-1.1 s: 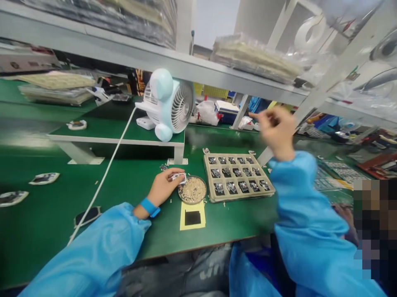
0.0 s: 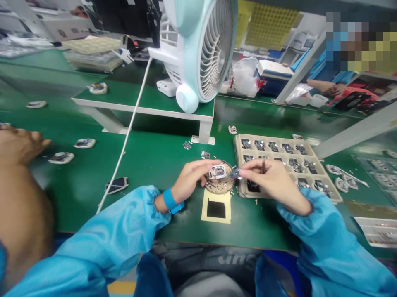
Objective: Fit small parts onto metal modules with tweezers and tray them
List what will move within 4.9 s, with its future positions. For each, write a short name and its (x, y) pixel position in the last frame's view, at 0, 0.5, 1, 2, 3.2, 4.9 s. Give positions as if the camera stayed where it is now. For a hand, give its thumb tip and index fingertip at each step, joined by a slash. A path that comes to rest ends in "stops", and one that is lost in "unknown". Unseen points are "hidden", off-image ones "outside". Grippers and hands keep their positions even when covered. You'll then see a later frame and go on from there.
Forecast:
black tweezers: (263, 167) (248, 166) (245, 167) (241, 174) hidden (242, 180)
small circuit board: (235, 173) (223, 170) (221, 171) (222, 174) (219, 172) hidden
left hand: (213, 164)/(221, 163) (219, 172)/(224, 159) (224, 178)/(225, 161) (223, 177)/(225, 166) (217, 173)/(220, 171) unknown
right hand: (240, 170)/(242, 170) (229, 168)/(231, 172) (226, 170)/(231, 174) (225, 176)/(224, 170) (228, 178)/(224, 173) (236, 182)/(233, 182)

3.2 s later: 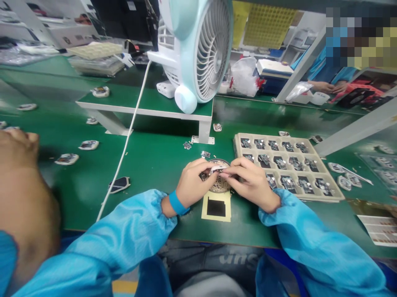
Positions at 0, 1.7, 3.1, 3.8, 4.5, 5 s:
black tweezers: hidden (240, 178) (246, 172) (243, 172) (246, 171) (242, 171)
white module housing: (218, 169) hidden (141, 124) stops
white module housing: (218, 127) hidden (214, 172) (214, 172) (214, 169) (213, 167)
right hand: (227, 176)/(223, 172) (234, 180)/(232, 180) (240, 171)/(238, 172) (236, 172)/(235, 173) (239, 171)/(238, 171) (240, 171)/(238, 173)

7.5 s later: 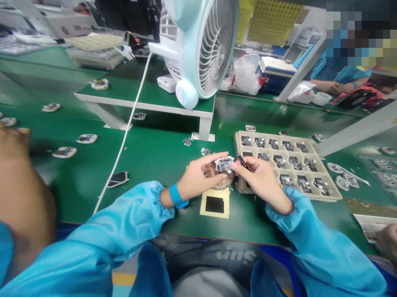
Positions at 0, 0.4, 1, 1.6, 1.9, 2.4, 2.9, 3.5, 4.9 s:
black tweezers: (244, 163) (243, 164) (242, 165) (242, 167) (243, 167) (241, 169) (242, 171) (240, 174) (239, 181)
white module housing: (224, 164) (224, 166) (226, 166) (227, 166) (227, 166) (226, 166) (228, 168) (223, 167) (166, 124)
white module housing: (250, 128) (250, 128) (250, 128) (250, 128) (250, 128) (250, 128) (250, 128) (250, 128) (233, 127)
left hand: (227, 178)/(227, 154) (227, 176)/(228, 156) (229, 177)/(228, 157) (229, 177)/(229, 158) (228, 176)/(229, 158) (227, 173)/(230, 158) (227, 174)/(229, 165) (219, 170)/(227, 163) (232, 131)/(233, 121)
right hand: (230, 165)/(235, 172) (229, 167)/(234, 171) (227, 170)/(232, 162) (227, 171)/(233, 162) (228, 170)/(233, 163) (225, 173)/(229, 168) (225, 172)/(234, 174) (229, 173)/(226, 168) (234, 188)/(243, 193)

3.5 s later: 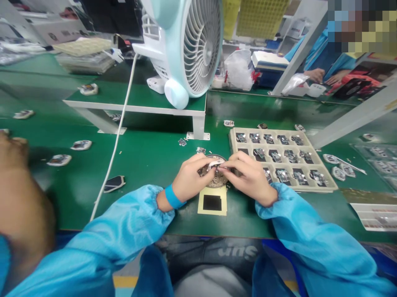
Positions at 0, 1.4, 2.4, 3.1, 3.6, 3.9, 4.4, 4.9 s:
black tweezers: (234, 171) (233, 178) (225, 180) (243, 164) (243, 165) (241, 166) (243, 163) (272, 144)
white module housing: (215, 165) (157, 125) stops
white module housing: (229, 123) (228, 125) (211, 167) (211, 167) (211, 167) (211, 168) (214, 164) (217, 158)
left hand: (213, 168)/(221, 161) (227, 129)/(228, 119) (219, 167)/(222, 163) (217, 166)/(222, 161) (217, 167)/(221, 162) (217, 166)/(221, 161) (219, 163)/(222, 156) (215, 156)/(217, 150)
right hand: (224, 171)/(220, 166) (228, 185)/(238, 189) (217, 186)/(219, 184) (232, 167)/(233, 166) (232, 168)/(233, 167) (231, 168)/(232, 167) (232, 166)/(234, 163) (275, 136)/(262, 144)

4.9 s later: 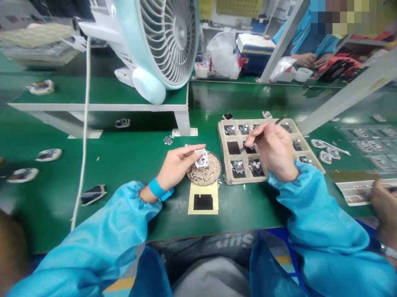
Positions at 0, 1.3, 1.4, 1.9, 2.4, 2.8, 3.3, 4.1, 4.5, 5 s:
black tweezers: (261, 135) (231, 148) (234, 146) (225, 150) (224, 148) (224, 146) (223, 147) (220, 155) stops
small circuit board: (238, 167) (218, 160) (219, 159) (205, 158) (205, 157) (204, 155) (204, 154) (204, 158) (204, 157) hidden
left hand: (203, 153)/(205, 146) (201, 149)/(203, 149) (201, 151)/(204, 148) (206, 166)/(207, 144) (210, 166)/(206, 143) (209, 163)/(205, 142) (206, 162)/(205, 142) (207, 161)/(209, 147) (207, 161)/(209, 152) (205, 159)/(210, 152)
right hand: (263, 126)/(250, 136) (219, 156)/(219, 153) (220, 156)/(219, 152) (209, 157)/(213, 158) (210, 155)/(214, 159) (209, 154)/(213, 156) (207, 152)/(212, 156) (205, 162)/(208, 157) (204, 164)/(210, 160) (211, 157)/(211, 151)

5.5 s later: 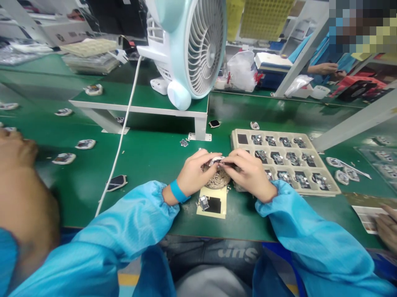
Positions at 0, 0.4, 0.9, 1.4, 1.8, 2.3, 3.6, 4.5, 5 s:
black tweezers: (232, 165) (230, 163) (266, 157) (230, 171) (222, 181) (222, 180) (239, 162) (240, 164) (237, 165)
white module housing: (216, 161) (197, 144) (155, 123) stops
white module housing with black face: (214, 124) (214, 124) (199, 123) (187, 123) (207, 159) (211, 160) (209, 164) (213, 164) (213, 164)
left hand: (217, 163)/(223, 156) (195, 143)/(200, 137) unknown
right hand: (225, 166)/(220, 162) (223, 166)/(221, 162) (258, 153)/(246, 155) (222, 176)/(223, 173) (215, 188)/(216, 185) (215, 188)/(216, 184) (230, 164)/(233, 164) (229, 166)/(229, 165) (229, 167)/(228, 165)

